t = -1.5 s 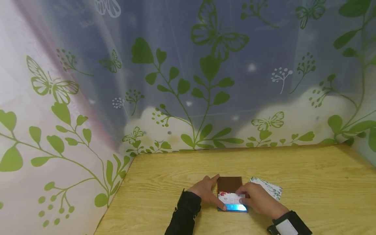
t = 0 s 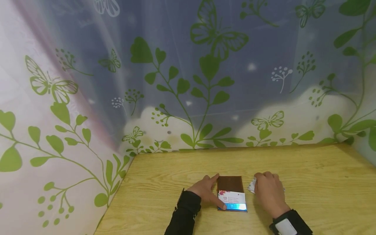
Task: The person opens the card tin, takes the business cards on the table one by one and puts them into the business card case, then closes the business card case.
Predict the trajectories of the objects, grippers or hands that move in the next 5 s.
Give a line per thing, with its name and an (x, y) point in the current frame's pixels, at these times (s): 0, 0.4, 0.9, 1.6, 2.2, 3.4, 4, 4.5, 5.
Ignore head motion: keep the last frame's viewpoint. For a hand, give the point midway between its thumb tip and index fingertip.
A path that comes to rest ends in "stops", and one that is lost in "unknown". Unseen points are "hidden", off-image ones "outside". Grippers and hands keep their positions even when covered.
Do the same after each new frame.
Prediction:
white business card with green leaf border: (253, 185) (250, 180) (244, 184) (242, 179) (237, 180) (233, 192) (232, 194) stops
right hand: (253, 176) (250, 172) (246, 173) (244, 173) (240, 174) (235, 185) (234, 189) stops

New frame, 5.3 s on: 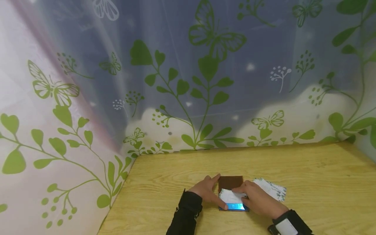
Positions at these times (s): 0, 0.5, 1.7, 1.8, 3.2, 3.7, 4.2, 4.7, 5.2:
white business card with green leaf border: (271, 189) (271, 189) (271, 189) (271, 189) (250, 185) (245, 182) (245, 176) (241, 174) (235, 182)
right hand: (234, 191) (233, 193) (251, 182) (253, 182) (247, 183) (246, 175) (247, 171) (244, 169) (238, 178)

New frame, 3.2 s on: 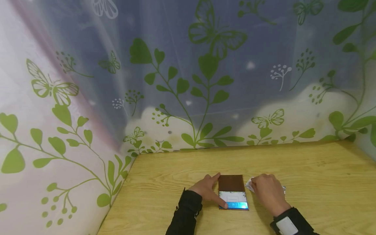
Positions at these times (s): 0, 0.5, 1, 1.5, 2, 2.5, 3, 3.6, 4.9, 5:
white business card with green leaf border: (251, 184) (246, 181) (246, 176) (242, 173) (236, 182) (236, 186) (236, 188) (236, 188) (234, 191) (234, 192)
right hand: (247, 182) (246, 174) (247, 170) (245, 168) (238, 176) (239, 182) (239, 183) (238, 184) (237, 187) (237, 188)

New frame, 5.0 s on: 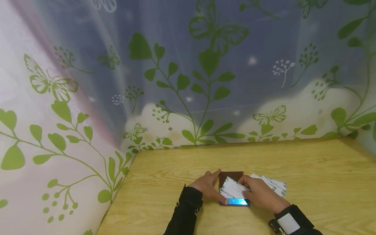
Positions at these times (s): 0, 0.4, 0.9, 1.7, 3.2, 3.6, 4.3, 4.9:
white business card with leafy corners: (271, 184) (271, 184) (271, 184) (271, 184) (253, 180) (253, 175) (249, 169) (245, 168)
right hand: (237, 185) (235, 186) (235, 185) (234, 188) (254, 176) (255, 172) (248, 168) (244, 169)

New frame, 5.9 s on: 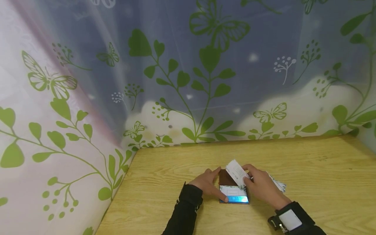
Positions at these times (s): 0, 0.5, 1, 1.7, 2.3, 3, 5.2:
white business card with leafy corners: (237, 173) (236, 182) (235, 185) (234, 186) (233, 188) (233, 189) (231, 191)
right hand: (239, 171) (239, 178) (238, 181) (237, 182) (235, 183) (234, 184) unknown

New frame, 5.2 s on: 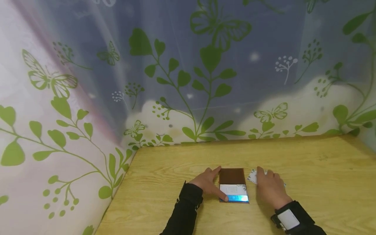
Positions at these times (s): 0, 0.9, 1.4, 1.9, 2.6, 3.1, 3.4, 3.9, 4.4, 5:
white business card with dark floral corners: hidden (254, 170) (248, 172) (245, 169) (237, 178) (236, 183) (235, 184) (235, 184) (234, 186) (233, 187)

